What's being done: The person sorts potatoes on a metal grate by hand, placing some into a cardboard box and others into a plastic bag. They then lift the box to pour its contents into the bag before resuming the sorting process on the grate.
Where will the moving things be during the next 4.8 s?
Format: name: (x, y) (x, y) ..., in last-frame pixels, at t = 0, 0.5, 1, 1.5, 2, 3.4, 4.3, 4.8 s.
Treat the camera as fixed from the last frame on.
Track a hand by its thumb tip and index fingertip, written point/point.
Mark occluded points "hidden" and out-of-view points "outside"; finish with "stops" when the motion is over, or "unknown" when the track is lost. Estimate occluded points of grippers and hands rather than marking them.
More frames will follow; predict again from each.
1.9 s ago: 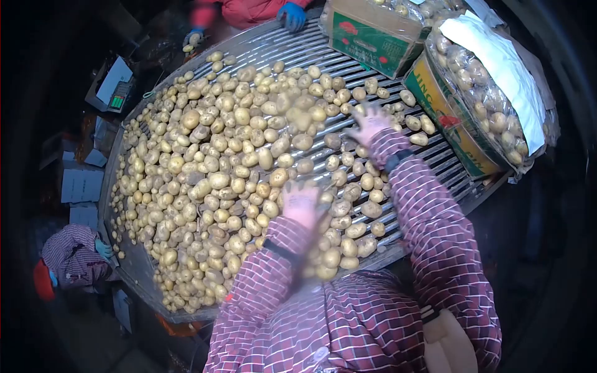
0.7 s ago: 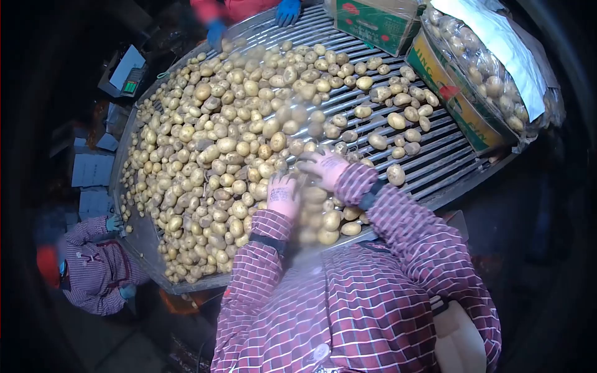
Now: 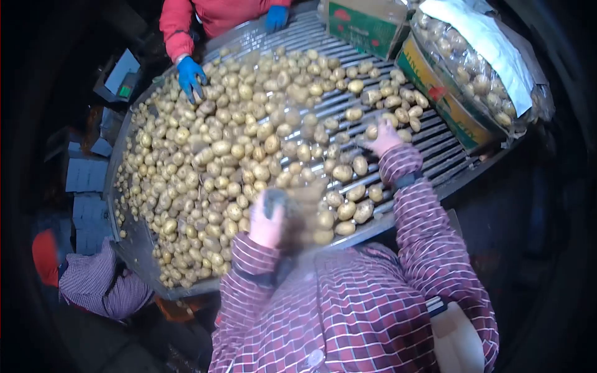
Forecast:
left hand: (280, 202)/(279, 193) (301, 205)/(291, 200) (282, 212)/(276, 207) (282, 215)/(278, 213) (280, 219)/(270, 209) (326, 205)/(321, 187) (323, 211)/(319, 190) (232, 260)/(226, 250)
right hand: (362, 138)/(376, 117) (323, 176)/(327, 163) (309, 147)/(301, 140) (337, 151)/(334, 145) (340, 154)/(342, 140) (348, 169)/(346, 162) (450, 226)/(453, 223) (386, 193)/(388, 191)

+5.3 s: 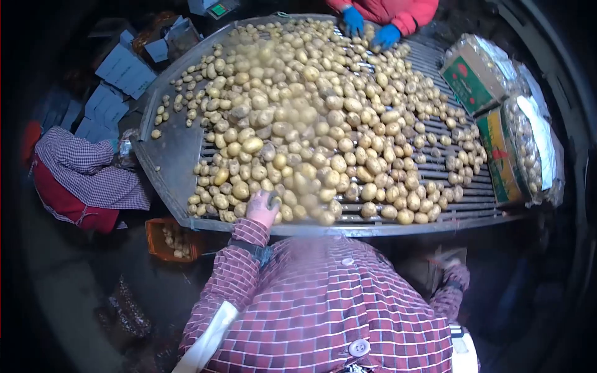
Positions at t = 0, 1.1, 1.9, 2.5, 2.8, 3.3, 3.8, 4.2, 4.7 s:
handful of yellow potatoes: hidden hidden hidden (299, 108) (326, 141) (393, 181) (377, 203) (364, 207) (255, 265)
left hand: (278, 203)/(273, 194) (270, 98)/(264, 87) (287, 70)/(282, 61) (305, 113)/(296, 102) (329, 149)/(326, 130) (386, 166)/(397, 167) (369, 188)/(381, 180) (353, 196)/(363, 182) (228, 276)/(241, 247)
right hand: (445, 249)/(452, 246) (261, 73)/(268, 72) (393, 112)/(393, 100) (408, 92)/(417, 88) (416, 123)/(418, 111) (430, 178)/(424, 169) (412, 181)/(407, 163) (351, 146)/(347, 125) (350, 134)/(341, 114)

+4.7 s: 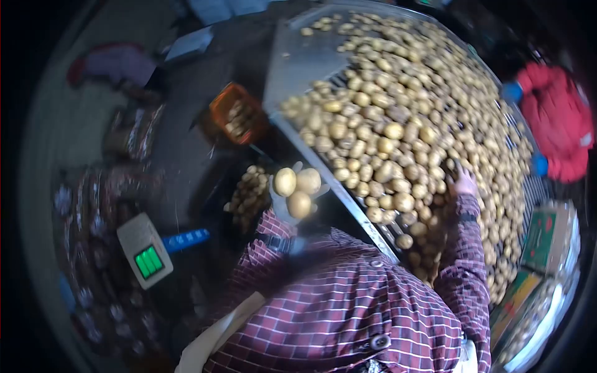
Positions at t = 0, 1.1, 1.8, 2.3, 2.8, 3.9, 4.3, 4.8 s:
handful of yellow potatoes: hidden hidden hidden hidden (376, 138) (331, 136) (231, 119) hidden
oval yellow potato: hidden hidden hidden (453, 231) (409, 185) (352, 118) (246, 114) hidden
left hand: (268, 175)/(303, 165) (334, 142)/(346, 128) (352, 147)/(357, 139) (376, 151)/(381, 144) (365, 149)/(369, 133) (338, 163)/(328, 127) (228, 123)/(227, 114) (232, 114)/(236, 116)
right hand: (448, 177)/(456, 158) (393, 207)/(414, 190) (412, 167)/(414, 154) (460, 228)/(458, 219) (412, 181)/(411, 174) (354, 121)/(360, 109) (248, 105)/(249, 88) (336, 141)/(333, 140)

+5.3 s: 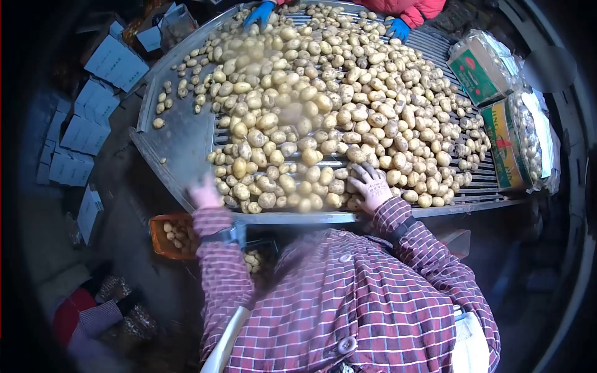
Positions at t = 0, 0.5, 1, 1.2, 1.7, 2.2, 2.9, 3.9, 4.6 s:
left hand: (207, 172)/(203, 167) (305, 143)/(291, 130) (378, 196)/(384, 160) (376, 197)/(383, 163) (412, 186)/(421, 155) (445, 140)/(453, 119) (409, 134)/(411, 112) (388, 145)/(388, 119) (438, 143)/(446, 132)
right hand: (356, 198)/(351, 180) (389, 207)/(386, 191) (470, 224)/(467, 219) (467, 245)/(460, 240) (422, 189)/(423, 169) (461, 147)/(462, 136) (460, 150)/(462, 140) (444, 122)/(448, 107) (470, 132)/(469, 127)

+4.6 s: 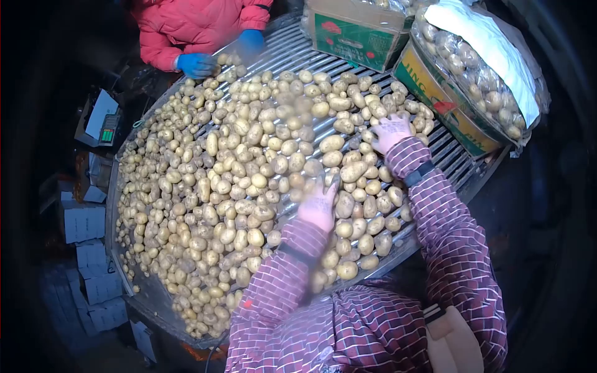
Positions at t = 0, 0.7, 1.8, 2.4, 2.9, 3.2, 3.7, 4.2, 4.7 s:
handful of yellow potatoes: hidden (275, 272) (256, 296) (184, 230) (197, 238) (212, 259) (240, 293) (239, 272) (231, 304)
left hand: (327, 204)/(334, 179) (274, 264)/(274, 250) (266, 302)/(257, 284) (194, 230)/(179, 226) (235, 233)/(220, 223) (300, 241)/(285, 221) (225, 287)/(233, 278) (251, 281)/(237, 266) (238, 312)/(224, 298)
right hand: (376, 140)/(374, 131) (414, 149)/(404, 134) (329, 244)/(324, 219) (330, 138)/(336, 126) (249, 189)/(235, 174) (324, 171)/(311, 145) (208, 221)/(207, 216) (235, 280)/(231, 263) (215, 294)/(211, 280)

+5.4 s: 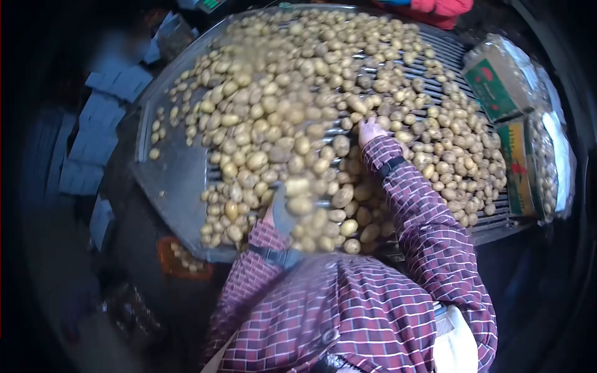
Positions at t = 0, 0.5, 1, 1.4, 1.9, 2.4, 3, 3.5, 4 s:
handful of yellow potatoes: (298, 197) (203, 240) hidden hidden hidden hidden hidden hidden hidden
handful of small potatoes: hidden (373, 146) (356, 216) (428, 242) (459, 269) hidden hidden hidden hidden
round yellow potato: hidden hidden hidden hidden hidden (348, 209) (352, 145) hidden hidden
left hand: (301, 197)/(312, 192) (199, 243)/(201, 230) (183, 240)/(176, 239) (297, 204)/(281, 181) (323, 194)/(312, 173) (354, 219)/(346, 198) (371, 171)/(361, 146) (399, 203)/(397, 191) (365, 175)/(358, 159)
right hand: (365, 128)/(365, 124) (370, 142)/(363, 141) (354, 225)/(354, 201) (441, 239)/(430, 228) (462, 272)/(462, 265) (485, 205)/(487, 197) (408, 169)/(403, 149) (403, 145)/(398, 137) (482, 79)/(481, 76)

